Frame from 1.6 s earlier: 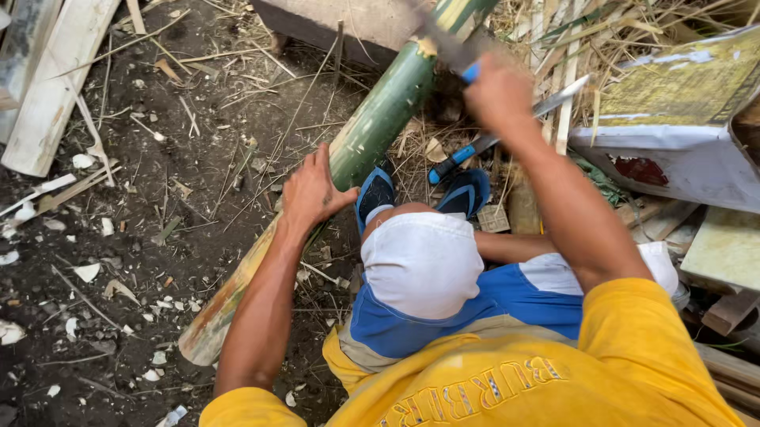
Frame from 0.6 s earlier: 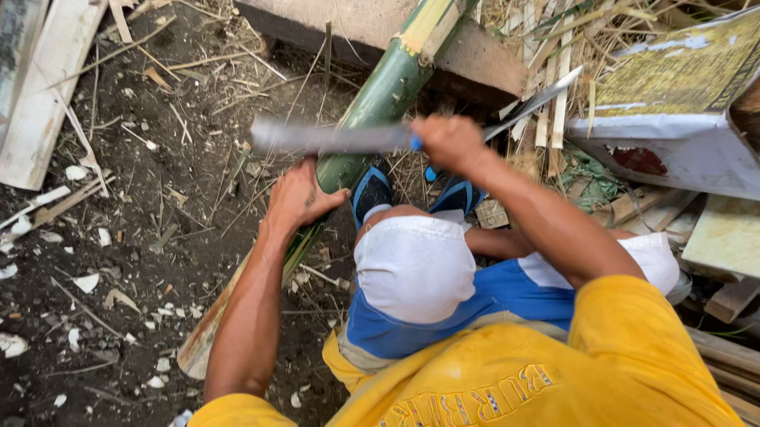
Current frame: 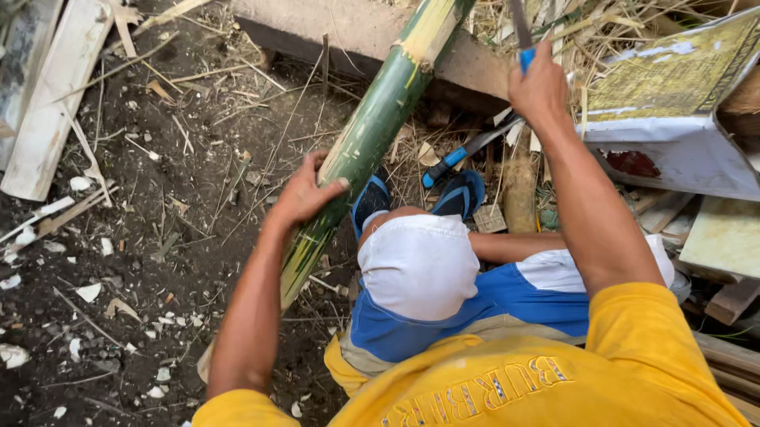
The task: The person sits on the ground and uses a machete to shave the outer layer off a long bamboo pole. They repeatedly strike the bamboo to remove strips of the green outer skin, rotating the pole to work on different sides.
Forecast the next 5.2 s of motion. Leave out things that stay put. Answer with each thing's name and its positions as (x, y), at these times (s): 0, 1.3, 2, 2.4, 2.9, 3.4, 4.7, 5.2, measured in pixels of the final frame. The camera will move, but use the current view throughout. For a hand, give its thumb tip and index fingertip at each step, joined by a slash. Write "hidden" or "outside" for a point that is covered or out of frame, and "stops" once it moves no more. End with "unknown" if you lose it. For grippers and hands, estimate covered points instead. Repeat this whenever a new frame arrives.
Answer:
green bamboo pole: (351, 160) (350, 168) (350, 171) (356, 158) (361, 167) (359, 167) (355, 177) (352, 169)
blunt-tipped machete with blue handle: (520, 26) (443, 57) (456, 60) (385, 87) (491, 39) (409, 68) (472, 43) (355, 106)
left hand: (349, 190)/(323, 149) (351, 209)/(320, 155) (351, 212)/(320, 160) (358, 204)/(323, 151) (360, 209)/(329, 148) (355, 210)/(334, 157) (349, 216)/(327, 167) (352, 203)/(326, 150)
right hand: (516, 64)/(535, 54) (476, 97)/(481, 85) (468, 91)/(481, 77) (450, 122)/(457, 110) (501, 81)/(519, 60) (467, 113)/(471, 104) (489, 81)/(495, 65) (427, 140)/(430, 128)

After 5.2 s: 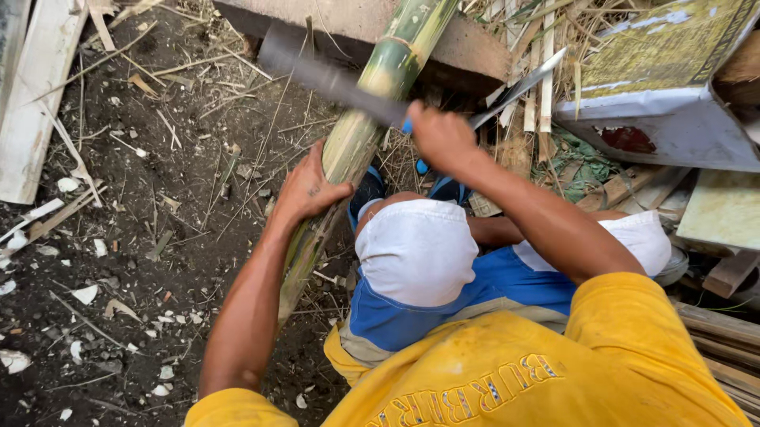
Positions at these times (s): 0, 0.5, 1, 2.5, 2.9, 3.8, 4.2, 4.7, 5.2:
blunt-tipped machete with blue handle: (348, 91) (341, 111) (437, 44) (395, 56) (505, 19) (459, 15) (390, 30) (345, 96) (336, 103)
left hand: (347, 191)/(320, 138) (352, 199)/(321, 148) (350, 197)/(315, 140) (352, 194)/(324, 144) (355, 201)/(325, 150) (347, 194)/(314, 142) (345, 190)/(321, 145) (340, 197)/(307, 146) (339, 192)/(313, 141)
right hand: (423, 126)/(425, 113) (422, 131)/(417, 119) (468, 82)/(469, 61) (443, 109)/(449, 98) (499, 56)/(510, 50) (471, 67)/(483, 53) (435, 93)/(446, 77) (417, 127)/(416, 117) (414, 125)/(411, 118)

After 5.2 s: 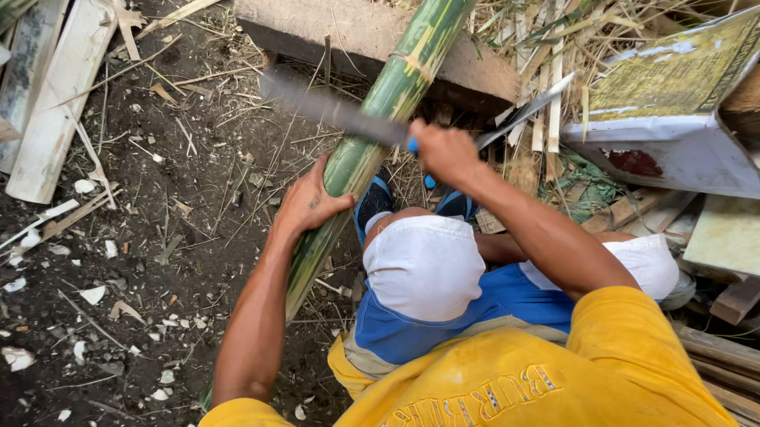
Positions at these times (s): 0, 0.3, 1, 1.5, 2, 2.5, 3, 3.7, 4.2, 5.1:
blunt-tipped machete with blue handle: (349, 119) (479, 35) (400, 71) (478, 43) (372, 102) (351, 149) (506, 39) (434, 57) (371, 109) (372, 108)
left hand: (350, 205)/(326, 155) (349, 201)/(327, 155) (351, 209)/(332, 156) (356, 211)/(330, 155) (361, 205)/(329, 153) (361, 205)/(329, 154) (357, 212)/(327, 156) (359, 217)/(329, 167) (363, 213)/(330, 160) (362, 202)/(329, 150)
right hand: (425, 142)/(422, 136) (489, 82)/(499, 72) (448, 126)/(453, 112) (496, 89)/(503, 81) (446, 145)/(446, 129) (437, 144)/(438, 140) (514, 80)/(524, 66) (478, 111)/(483, 98) (444, 147)/(443, 134) (450, 123)/(451, 117)

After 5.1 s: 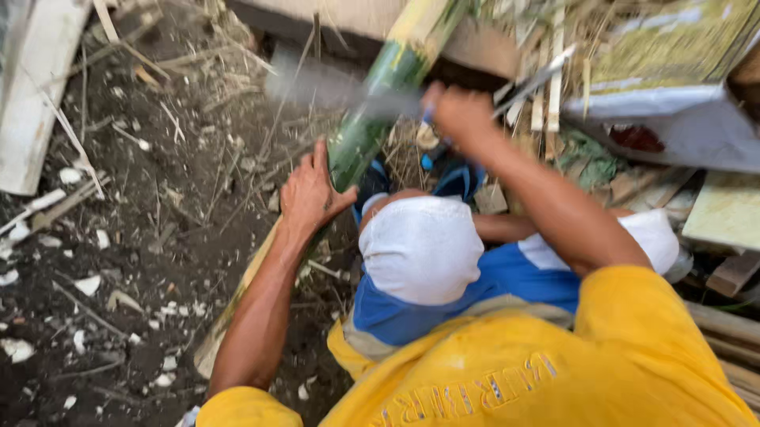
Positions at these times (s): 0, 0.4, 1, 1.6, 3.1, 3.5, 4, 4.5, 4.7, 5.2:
green bamboo pole: (350, 154) (338, 169) (315, 180) (358, 146) (334, 154) (331, 167) (336, 154) (329, 169) (332, 162) (332, 163)
blunt-tipped machete with blue handle: (359, 97) (348, 137) (412, 51) (478, 31) (387, 56) (331, 142) (449, 16) (329, 141) (384, 44) (353, 79)
left hand: (352, 195)/(316, 143) (340, 204)/(305, 153) (381, 145)/(349, 83) (358, 184)/(333, 122) (350, 185)/(304, 145) (345, 183)/(306, 166) (350, 182)/(307, 144) (338, 192)/(310, 157) (340, 192)/(308, 153) (333, 193)/(308, 157)
right hand: (440, 110)/(440, 103) (437, 117)/(432, 105) (436, 102)/(464, 95) (474, 70)/(501, 67) (457, 87)/(460, 68) (416, 113)/(417, 106) (473, 61)/(483, 45) (412, 130)/(409, 118) (427, 105)/(439, 89) (423, 119)/(426, 106)

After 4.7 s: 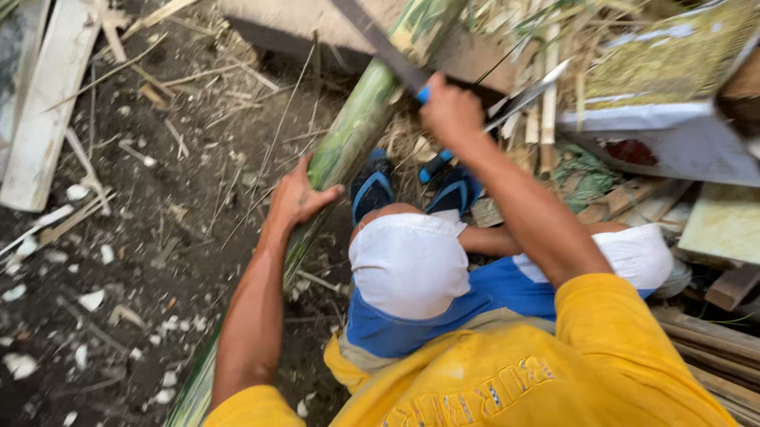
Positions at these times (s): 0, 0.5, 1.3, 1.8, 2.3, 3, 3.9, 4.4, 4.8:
blunt-tipped machete with blue handle: (385, 47) (353, 82) (337, 154) (452, 50) (495, 42) (374, 59) (412, 29) (373, 55) (428, 22)
left hand: (340, 193)/(309, 155) (333, 195)/(309, 159) (333, 192)/(313, 162) (328, 196)/(303, 161) (324, 195)/(300, 159) (341, 197)/(300, 152) stops
right hand: (427, 108)/(439, 92) (423, 122)/(426, 109) (413, 151)/(414, 146) (489, 83)/(491, 72) (471, 86)/(493, 80) (407, 108)/(435, 97) (423, 66)/(449, 56) (413, 95)/(434, 89) (432, 56)/(456, 49)

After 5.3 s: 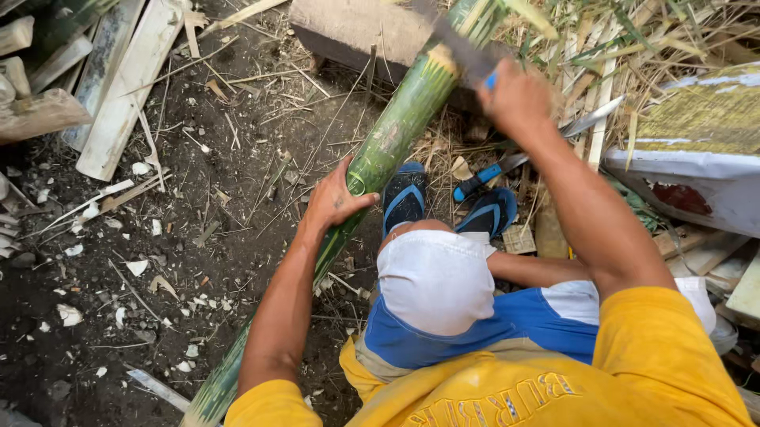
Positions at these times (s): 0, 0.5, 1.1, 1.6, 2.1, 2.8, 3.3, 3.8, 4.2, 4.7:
blunt-tipped machete with blue handle: (458, 47) (490, 50) (442, 67) (427, 53) (403, 69) (389, 95) (376, 120) (385, 146) (481, 51) (468, 44)
left hand: (376, 201)/(348, 154) (368, 204)/(352, 147) (375, 197)/(333, 156) (375, 195)/(337, 155) (373, 193)/(334, 154) (365, 190)/(336, 152) (370, 204)/(346, 155) (378, 200)/(352, 157) (371, 197)/(341, 144) (375, 197)/(344, 146)
right hand: (482, 87)/(505, 85) (494, 104)/(522, 95) (463, 113)/(484, 102) (474, 107)/(483, 92) (456, 114)/(462, 104) (461, 121)/(462, 110) (444, 145)/(444, 136) (458, 150)/(458, 146) (498, 107)/(514, 91) (496, 89)/(506, 70)

